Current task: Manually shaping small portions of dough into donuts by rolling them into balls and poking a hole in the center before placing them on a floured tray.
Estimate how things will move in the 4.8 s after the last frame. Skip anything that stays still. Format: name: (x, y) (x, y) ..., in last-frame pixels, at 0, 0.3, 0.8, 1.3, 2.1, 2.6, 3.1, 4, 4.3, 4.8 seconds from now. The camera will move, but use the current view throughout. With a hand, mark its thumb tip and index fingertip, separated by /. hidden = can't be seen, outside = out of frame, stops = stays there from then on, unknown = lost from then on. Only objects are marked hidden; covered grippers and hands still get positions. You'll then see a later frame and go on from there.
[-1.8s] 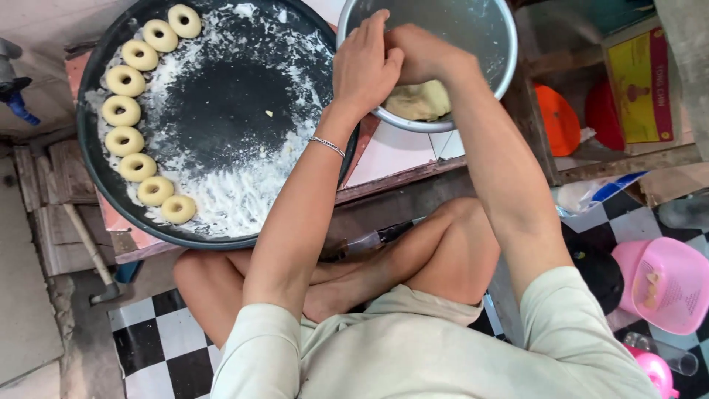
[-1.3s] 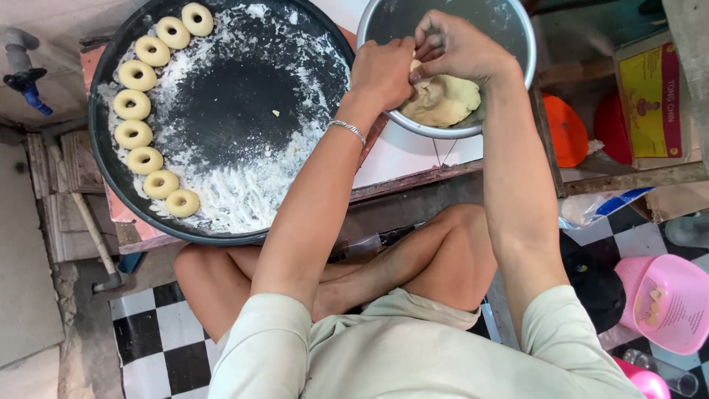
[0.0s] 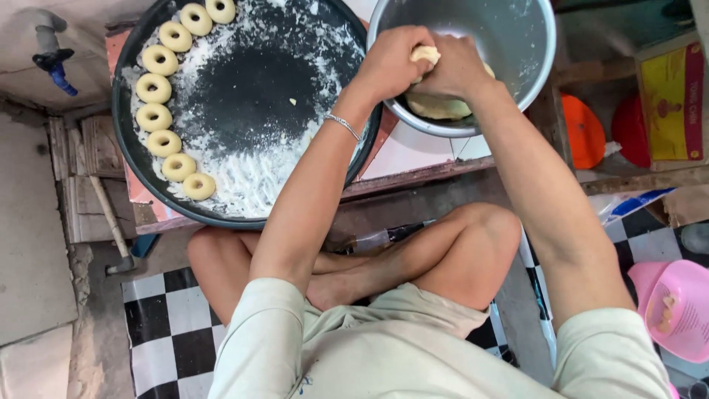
small piece of pale dough: (424, 55) (423, 52) (341, 99) (330, 202) (357, 223) (335, 224) (354, 210) (344, 237) (356, 236) (345, 238)
left hand: (425, 65)/(429, 52) (422, 60)/(430, 46) (332, 95)/(327, 77) (304, 174)/(321, 161) (311, 193)/(333, 165) (282, 211)/(308, 186) (330, 196)/(337, 159) (293, 212)/(336, 185) (286, 209)/(326, 170) (280, 215)/(335, 183)
right hand: (416, 83)/(418, 53) (422, 71)/(417, 59) (439, 98)/(414, 44) (333, 187)/(320, 196) (388, 186)/(355, 212) (357, 231)/(320, 212) (395, 184)/(350, 169) (381, 204)/(340, 169) (416, 205)/(356, 225) (401, 244)/(338, 228)

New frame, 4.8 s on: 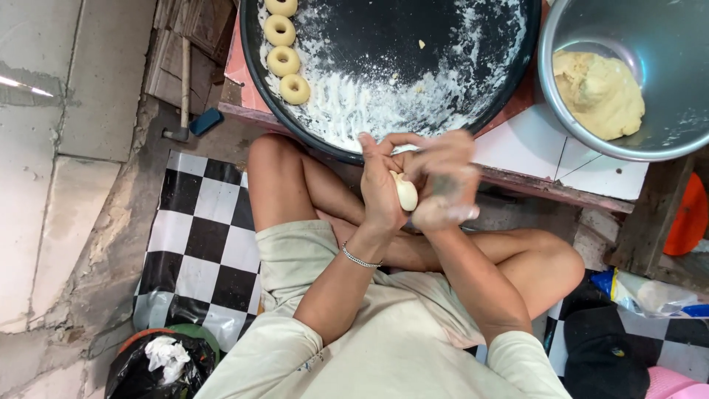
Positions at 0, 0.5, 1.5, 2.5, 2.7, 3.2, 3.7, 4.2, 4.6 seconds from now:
small piece of pale dough: (405, 193) (412, 186) (389, 117) (378, 75) (357, 69) (366, 77) (376, 84) (367, 47) (367, 65)
left hand: (356, 141)/(422, 135) (377, 144)/(437, 144) (336, 68)/(391, 41) (338, 25)/(402, 38) (299, 4)/(368, 18) (340, 10)/(393, 32) (325, 38)/(365, 26) outside outside
right hand: (483, 217)/(415, 176) (469, 166)/(457, 122) (482, 125)/(397, 125) (430, 25)/outside (413, 63)/(357, 40) outside (388, 32)/(357, 36) outside (436, 22)/(372, 45)

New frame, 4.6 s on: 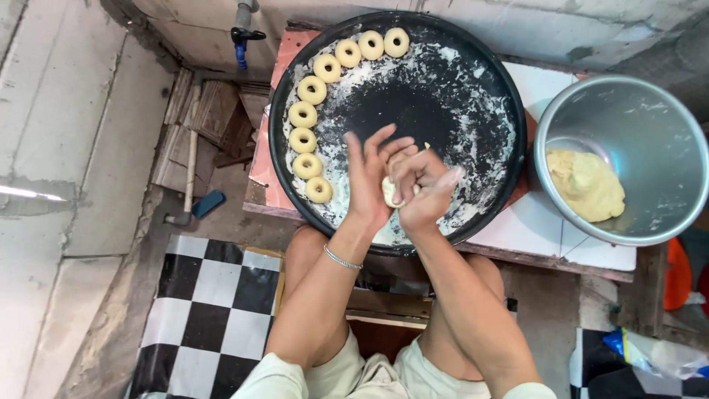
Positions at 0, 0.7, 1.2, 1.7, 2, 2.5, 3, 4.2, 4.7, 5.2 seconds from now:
small piece of pale dough: (392, 192) (400, 196) (391, 187) (403, 200) (392, 197) (407, 187) (401, 191) (404, 191) (404, 192) (397, 196)
left hand: (344, 138)/(391, 122) (348, 142)/(403, 129) (332, 149)/(381, 142) (385, 145)/(422, 155) (343, 145)/(385, 142) (389, 143)/(429, 154) (350, 145)/(395, 138) (381, 144)/(409, 128) (349, 143)/(399, 130) (361, 137)/(406, 135)
right hand: (452, 172)/(397, 178) (477, 166)/(404, 176) (442, 187)/(386, 168) (440, 146)/(427, 124) (436, 189)/(382, 172) (449, 140)/(436, 118) (467, 161)/(410, 169) (457, 144)/(415, 133) (476, 163)/(413, 165) (422, 139)/(415, 124)

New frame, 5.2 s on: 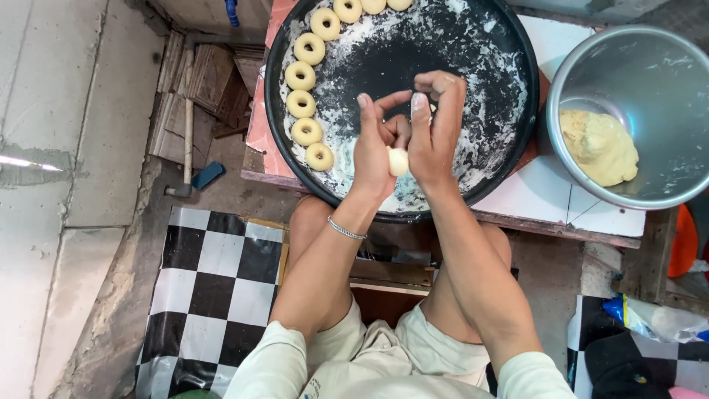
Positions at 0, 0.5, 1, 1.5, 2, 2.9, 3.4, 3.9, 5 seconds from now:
small piece of pale dough: (398, 162) (403, 161) (399, 168) (400, 162) (405, 156) (406, 146) (413, 158) (392, 156) (396, 156)
left hand: (359, 99)/(408, 96) (363, 106)/(408, 91) (337, 111)/(398, 96) (344, 112)/(405, 107) (365, 106)/(419, 94) (363, 107)/(407, 91) (355, 105)/(410, 87) (342, 105)/(415, 100) (337, 101)/(394, 99)
right hand: (425, 98)/(417, 82) (454, 117)/(410, 103) (455, 131)/(401, 137) (455, 117)/(406, 116) (456, 112)/(414, 92) (441, 109)/(418, 76) (489, 137)/(414, 143) (422, 104)/(406, 78) (442, 122)/(396, 116)

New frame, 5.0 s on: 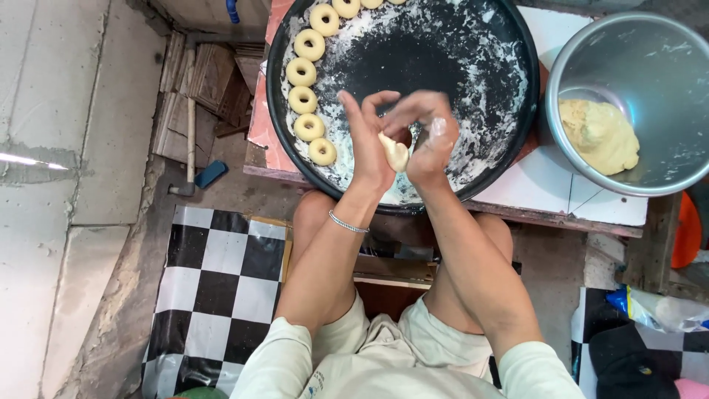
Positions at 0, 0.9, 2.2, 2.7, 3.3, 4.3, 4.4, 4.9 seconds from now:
small piece of pale dough: (394, 153) (398, 156) (402, 153) (410, 154) (400, 154) (399, 162) (402, 162) (387, 154)
left hand: (335, 99)/(392, 96) (339, 102)/(393, 95) (362, 97)/(417, 94) (345, 101)/(405, 95) (341, 104)/(401, 102) (333, 103)/(393, 90) (349, 102)/(404, 91) (327, 107)/(387, 104)
right hand: (439, 118)/(394, 112) (469, 126)/(391, 132) (440, 116)/(404, 72) (486, 139)/(404, 131) (467, 131)/(406, 104) (461, 131)/(393, 143) (468, 124)/(401, 129) (409, 130)/(384, 117)

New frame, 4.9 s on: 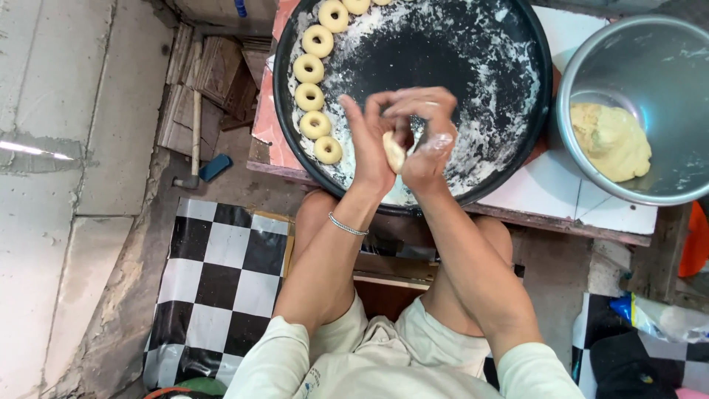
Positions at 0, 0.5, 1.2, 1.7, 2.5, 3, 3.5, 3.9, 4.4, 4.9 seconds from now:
small piece of pale dough: (394, 152) (409, 153) (412, 153) (408, 141) (402, 150) (412, 150) (412, 163) (406, 159) (413, 159) (404, 150)
left hand: (336, 102)/(397, 101) (380, 98)/(430, 89) (386, 100)/(423, 80) (342, 104)/(390, 89) (343, 104)/(399, 95) (375, 102)/(425, 98) (361, 96)/(419, 91) (364, 98)/(433, 108) (359, 99)/(421, 84) (342, 101)/(402, 96)
right hand: (418, 128)/(393, 114) (449, 99)/(430, 79) (468, 108)/(421, 98) (460, 137)/(399, 131) (459, 138)/(402, 117) (467, 91)/(431, 75) (495, 121)/(428, 139) (449, 102)/(429, 73) (481, 121)/(408, 130) (472, 121)/(410, 100)

